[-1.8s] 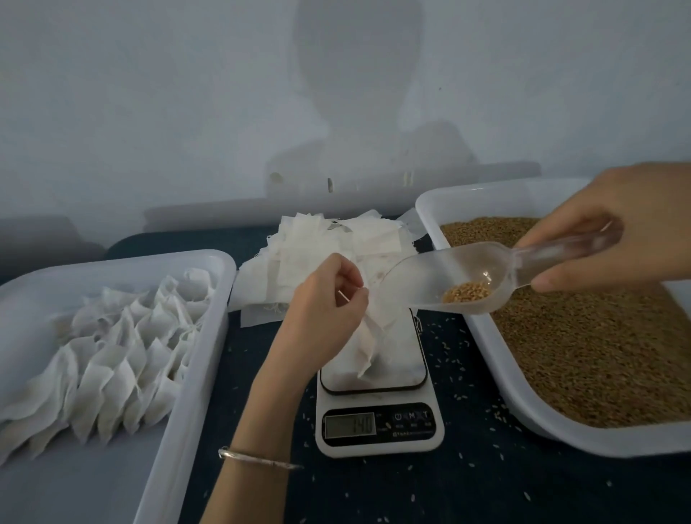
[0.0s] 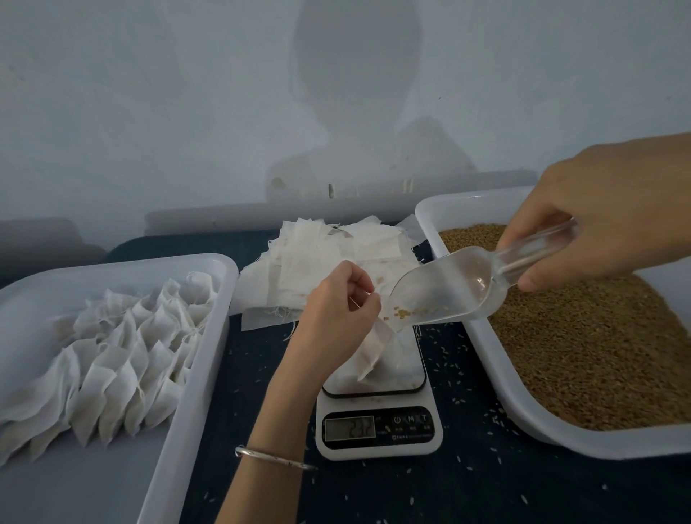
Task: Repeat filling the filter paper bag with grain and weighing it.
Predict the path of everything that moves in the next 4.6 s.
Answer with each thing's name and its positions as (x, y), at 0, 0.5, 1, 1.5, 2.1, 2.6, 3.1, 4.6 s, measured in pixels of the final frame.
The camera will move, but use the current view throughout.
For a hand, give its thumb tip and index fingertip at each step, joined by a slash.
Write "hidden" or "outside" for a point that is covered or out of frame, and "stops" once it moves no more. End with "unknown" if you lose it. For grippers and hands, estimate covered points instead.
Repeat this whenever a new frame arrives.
clear plastic scoop: (480, 279) (485, 273) (489, 266) (519, 283) (525, 292) (531, 292) (523, 301) (516, 307)
white filter paper bag: (377, 342) (378, 344) (383, 338) (403, 351) (403, 351) (403, 351) (403, 351) (358, 326)
left hand: (377, 292)/(376, 290) (380, 293)/(379, 291) (379, 295)/(379, 293) (374, 292)/(380, 286) (239, 307)/(249, 318) (238, 311)/(248, 322) (246, 315)/(257, 323) (356, 304)/(360, 296)

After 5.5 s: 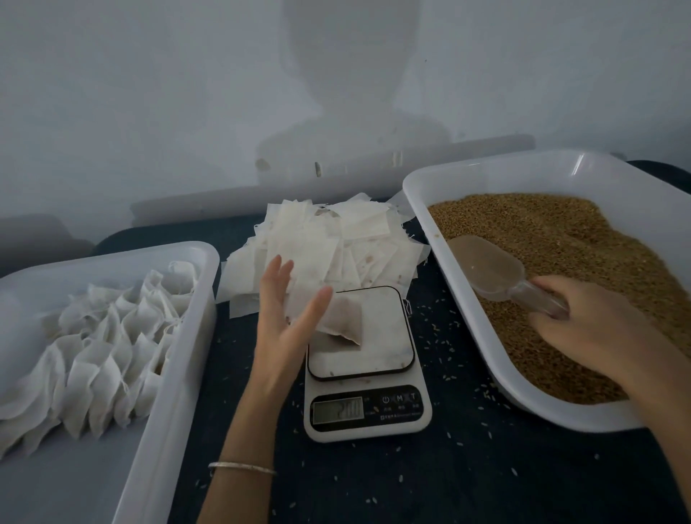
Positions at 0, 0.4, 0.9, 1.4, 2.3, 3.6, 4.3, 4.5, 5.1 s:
white filter paper bag: (331, 316) (320, 318) (320, 318) (310, 297) (467, 269) (473, 274) (467, 267) (471, 266) (420, 237)
left hand: (330, 293)/(285, 248) (253, 290)/(245, 265) (282, 316)/(279, 313) (290, 260)/(303, 250) (443, 259)/(461, 245) (447, 248)/(474, 227) (434, 255)/(464, 228) (435, 253)/(465, 227) (433, 242)/(433, 235)
right hand: (526, 312)/(518, 280) (525, 311)/(520, 278) (524, 313)/(528, 273) (518, 315)/(523, 277) stops

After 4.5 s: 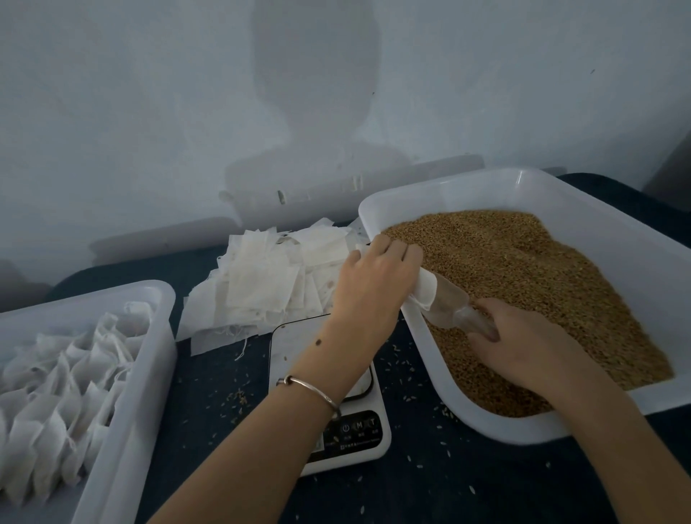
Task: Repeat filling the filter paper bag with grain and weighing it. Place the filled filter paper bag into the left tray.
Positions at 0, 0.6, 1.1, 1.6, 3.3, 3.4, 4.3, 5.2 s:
white filter paper bag: (422, 286) (373, 261) (297, 351) (283, 347) hidden outside stops
white filter paper bag: (262, 282) (262, 282) (262, 282) (262, 282) (255, 288) (256, 285) (316, 187) (313, 396)
left hand: (384, 277)/(409, 251) (381, 267)/(380, 261) (267, 303)/(223, 278) (203, 337)/(186, 327) unknown
right hand: (465, 327)/(470, 306) (463, 328)/(469, 306) (462, 332)/(468, 295) (462, 334)/(469, 297) (273, 304)/(263, 280) (276, 302)/(271, 284) (316, 193)/(314, 232) (295, 428)/(300, 373)

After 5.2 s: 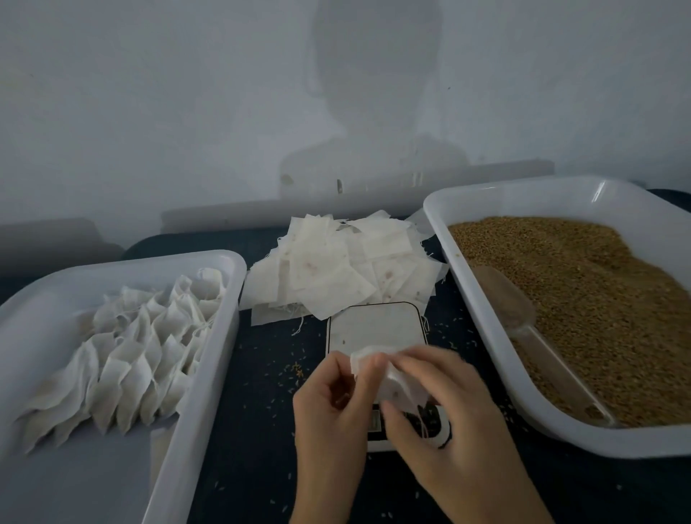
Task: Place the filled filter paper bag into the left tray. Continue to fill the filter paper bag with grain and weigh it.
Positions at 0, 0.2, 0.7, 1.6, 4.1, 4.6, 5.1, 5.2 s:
clear plastic scoop: (515, 320) (515, 320) (515, 320) (515, 320) hidden hidden hidden (546, 209)
white filter paper bag: (387, 376) (386, 384) (395, 393) (416, 394) hidden hidden hidden (366, 301)
left hand: (387, 363)/(376, 391) (408, 376)/(368, 409) (383, 389)/(376, 402) (451, 451)/(447, 327) unknown
right hand: (376, 403)/(377, 352) (388, 404)/(378, 376) (392, 398)/(407, 399) (407, 399)/(404, 433) unknown

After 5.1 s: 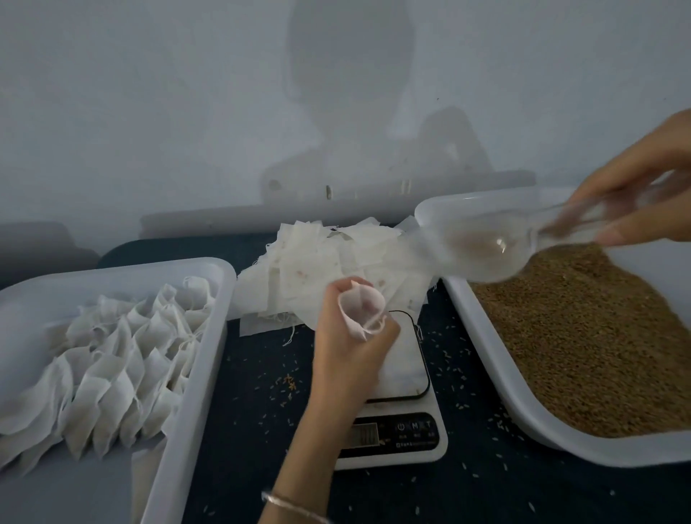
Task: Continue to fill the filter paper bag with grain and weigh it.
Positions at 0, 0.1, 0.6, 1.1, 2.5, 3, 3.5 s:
clear plastic scoop: hidden (541, 220) (559, 311) hidden hidden hidden (497, 280)
white filter paper bag: hidden (360, 310) (402, 345) (402, 345) (376, 347) (383, 350) (383, 351)

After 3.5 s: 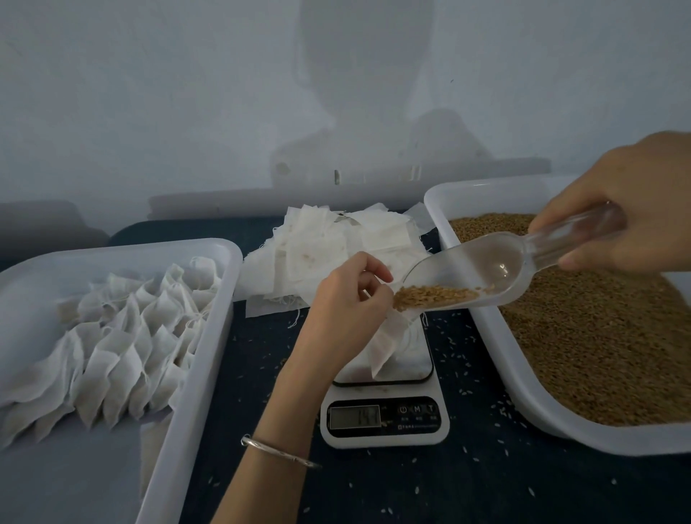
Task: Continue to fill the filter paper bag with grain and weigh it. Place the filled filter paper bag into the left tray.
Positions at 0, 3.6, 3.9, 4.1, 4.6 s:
clear plastic scoop: (507, 261) hidden hidden hidden (541, 327)
white filter paper bag: (388, 336) (310, 312) (86, 376) (83, 422) (130, 449)
white filter paper bag: (313, 276) (313, 276) (313, 276) (313, 276) (331, 273)
left hand: (382, 287)/(394, 280) (281, 288)/(297, 321) (7, 350)/(6, 367) (92, 404)/(75, 406) (183, 415)/(206, 388)

